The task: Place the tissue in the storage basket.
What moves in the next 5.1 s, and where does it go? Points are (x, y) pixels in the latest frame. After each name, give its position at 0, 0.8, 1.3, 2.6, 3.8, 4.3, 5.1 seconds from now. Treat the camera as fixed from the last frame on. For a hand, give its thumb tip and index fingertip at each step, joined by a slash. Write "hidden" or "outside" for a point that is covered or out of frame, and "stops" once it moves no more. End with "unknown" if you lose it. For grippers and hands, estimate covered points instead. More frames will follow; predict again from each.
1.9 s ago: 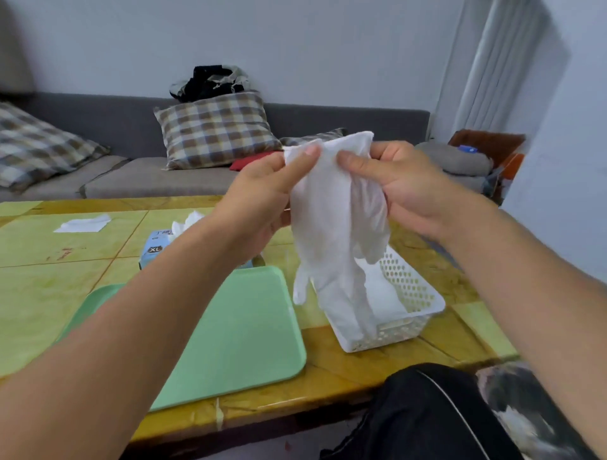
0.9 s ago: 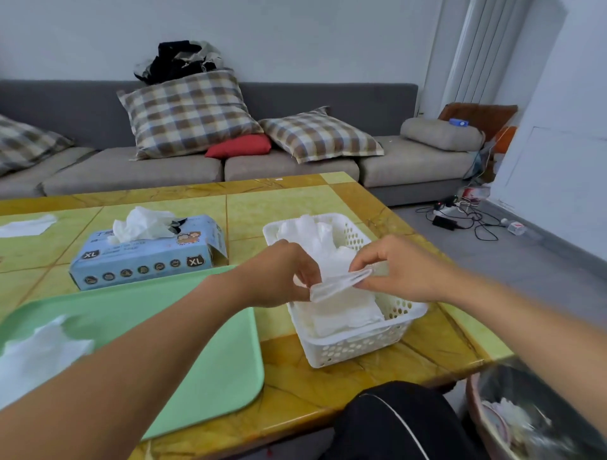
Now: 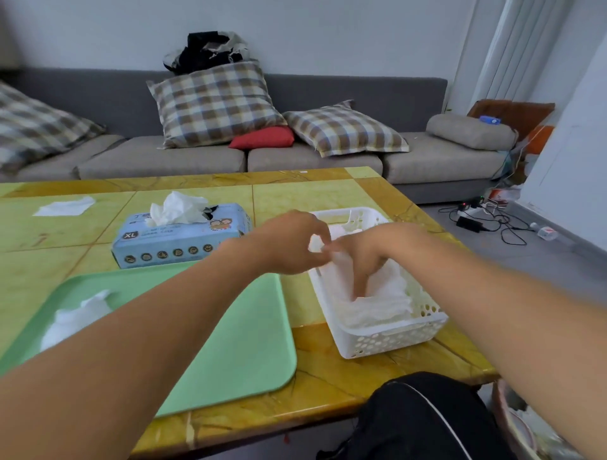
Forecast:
white disposable glove: (370, 285) (357, 256) (350, 239) stops
crumpled pile of white gloves: (76, 320) (33, 301) (34, 292) (72, 288) outside outside outside
bunch of white disposable gloves: (178, 210) (157, 207) (169, 209) (170, 154) (71, 304) (71, 322) hidden
left hand: (331, 258)/(326, 248) (77, 288)/(80, 296) (85, 262)/(92, 274) (132, 261)/(137, 264) (27, 277)/(59, 292) (76, 305)/(77, 297) (76, 305)/(94, 274)
right hand: (353, 302)/(325, 249) (137, 222)/(177, 200) (177, 210)/(192, 202) (180, 150)/(180, 153) (86, 285)/(91, 287) (80, 308)/(97, 284) (167, 239)/(156, 241)

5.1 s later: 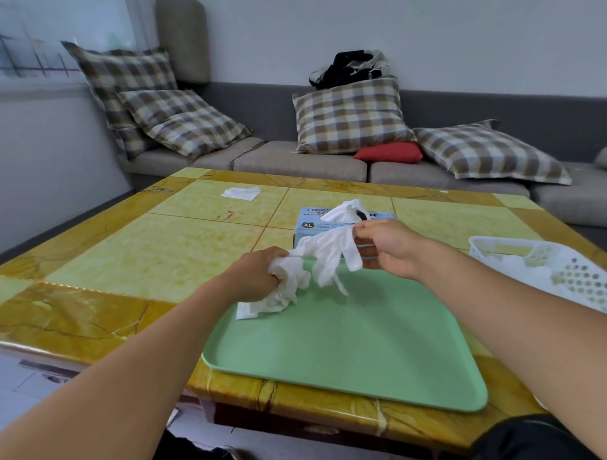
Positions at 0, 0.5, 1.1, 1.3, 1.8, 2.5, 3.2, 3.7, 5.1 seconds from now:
crumpled pile of white gloves: (280, 285) (275, 287) (298, 279) stops
white disposable glove: (332, 251) (368, 248) (375, 235) (377, 238) (385, 258) (399, 255) (407, 257) (384, 295) (394, 343)
left hand: (278, 273)/(288, 251) (266, 265)/(262, 256) (275, 222)/(249, 248) (318, 191)/(310, 203) (372, 246)/(362, 205) (365, 192)/(345, 200) (369, 207)/(385, 217) (368, 230)/(372, 248) (380, 362)/(362, 311)
right hand: (353, 235)/(343, 235) (367, 231)/(356, 225) (370, 207)/(352, 219) (382, 206)/(357, 217) (381, 240)/(366, 237) (396, 203)/(386, 206) (404, 230)/(389, 235) (394, 244)/(389, 252) (359, 311)/(362, 278)

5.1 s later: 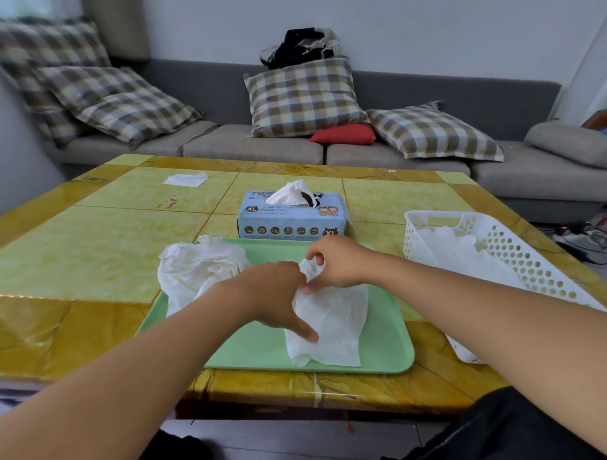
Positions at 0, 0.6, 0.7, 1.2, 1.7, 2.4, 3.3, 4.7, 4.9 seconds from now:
crumpled pile of white gloves: (199, 270) (199, 270) (199, 270) (176, 274) (197, 252) (202, 257) (231, 279) stops
white disposable glove: (330, 318) (318, 318) (318, 328) stops
white disposable glove: hidden hidden hidden hidden hidden (146, 254) (281, 198) (324, 250) (323, 269)
left hand: (318, 337)/(304, 290) (301, 307)/(299, 277) (245, 248)/(233, 247) (183, 294)/(161, 296) (210, 278)/(194, 266) (115, 219)/(127, 228) (241, 207)/(249, 201) (317, 199)/(329, 219) (315, 214)/(323, 230)
right hand: (301, 291)/(305, 258) (302, 296)/(295, 248) (278, 271)/(275, 233) (190, 309)/(187, 245) (209, 263)/(213, 252) (222, 264)/(222, 262) (285, 190)/(280, 164) (331, 216)/(314, 225) (327, 228)/(316, 235)

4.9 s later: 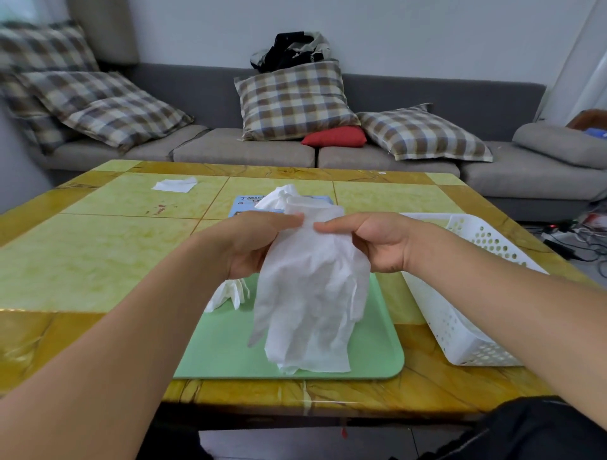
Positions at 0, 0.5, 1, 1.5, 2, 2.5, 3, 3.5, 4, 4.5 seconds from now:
white disposable glove: (313, 359) (313, 359) (313, 359) (313, 359) (313, 359) (313, 359) (313, 359) (318, 331) (323, 303) (306, 258)
white disposable glove: (311, 275) (310, 221) (315, 274) (319, 243) (322, 221) (316, 293) (309, 302) (309, 313) (319, 298) (307, 250)
left hand: (302, 219)/(311, 235) (305, 239)/(309, 235) (301, 285)/(304, 283) (290, 191)/(299, 196) (308, 226)/(311, 230) (302, 316)/(306, 313) (308, 346)/(291, 343) (286, 367)/(289, 351) (317, 357)/(308, 299) (300, 183)/(307, 183)
right hand: (314, 234)/(303, 240) (321, 244)/(321, 228) (336, 282)/(326, 280) (332, 198)/(323, 200) (328, 220)/(324, 217) (341, 304)/(326, 305) (332, 322)/(327, 324) (350, 363)/(333, 341) (315, 301)/(315, 302) (338, 187)/(309, 199)

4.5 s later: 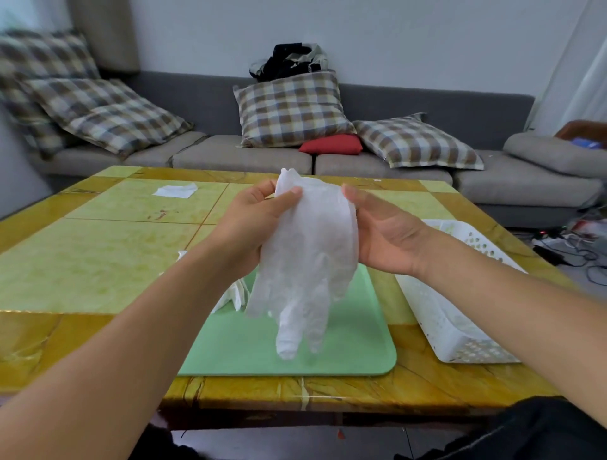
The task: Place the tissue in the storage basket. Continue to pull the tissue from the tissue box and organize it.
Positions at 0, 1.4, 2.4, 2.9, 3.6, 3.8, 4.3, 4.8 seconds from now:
white disposable glove: (305, 261) (501, 148) (521, 293) hidden hidden hidden hidden hidden
white disposable glove: (305, 254) (474, 154) (478, 301) (471, 295) (463, 296) (466, 296) stops
left hand: (300, 191)/(306, 192) (479, 128)/(466, 139) (493, 287)/(461, 290) (463, 319)/(443, 295) (455, 316)/(467, 253) (453, 318)/(463, 256) (452, 318)/(456, 256) (459, 316)/(477, 263)
right hand: (334, 195)/(307, 206) (506, 130)/(495, 130) (491, 296)/(475, 279) (474, 284)/(459, 249) (484, 255)/(475, 252) (464, 257)/(473, 263) (485, 260)/(488, 260) (468, 262)/(466, 261)

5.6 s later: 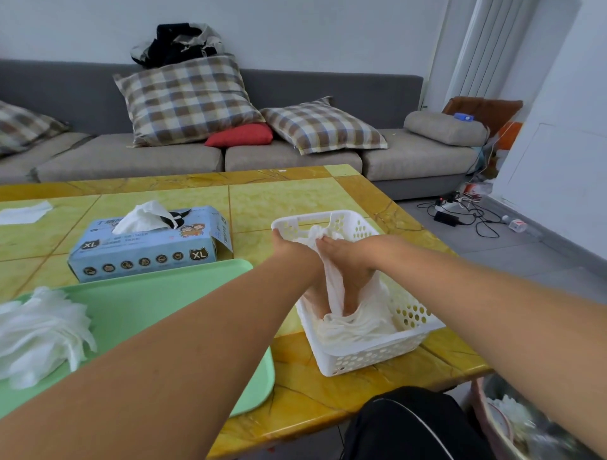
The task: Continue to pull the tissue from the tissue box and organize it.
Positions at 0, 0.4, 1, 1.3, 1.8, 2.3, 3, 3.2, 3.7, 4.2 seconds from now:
crumpled pile of white gloves: (43, 337) (43, 337) (27, 342) (47, 338) (41, 329) (32, 358) (31, 366) (24, 370) outside (20, 379)
white disposable glove: (340, 289) (345, 288) (326, 260) (326, 260) (326, 260) (326, 260) (326, 260) hidden hidden hidden
white disposable glove: hidden hidden hidden hidden hidden (94, 299) (82, 306) (119, 260) (117, 295) (153, 314)
left hand: (336, 313)/(324, 259) (341, 301)/(321, 262) (39, 386)/(8, 294) (66, 365)/(35, 290) (35, 333)/(57, 302) (34, 377)/(52, 289) (38, 324)/(44, 339) (8, 343)/outside outside/(23, 285) (66, 343)/(64, 281)
right hand: (345, 312)/(317, 235) (343, 298)/(322, 244) (52, 346)/(53, 287) (59, 338)/(51, 325) (75, 299)/(83, 304) (105, 295)/(114, 291) (104, 283)/(111, 286) (146, 209)/(140, 210) (148, 228)/(123, 244) (132, 239)/(118, 245)

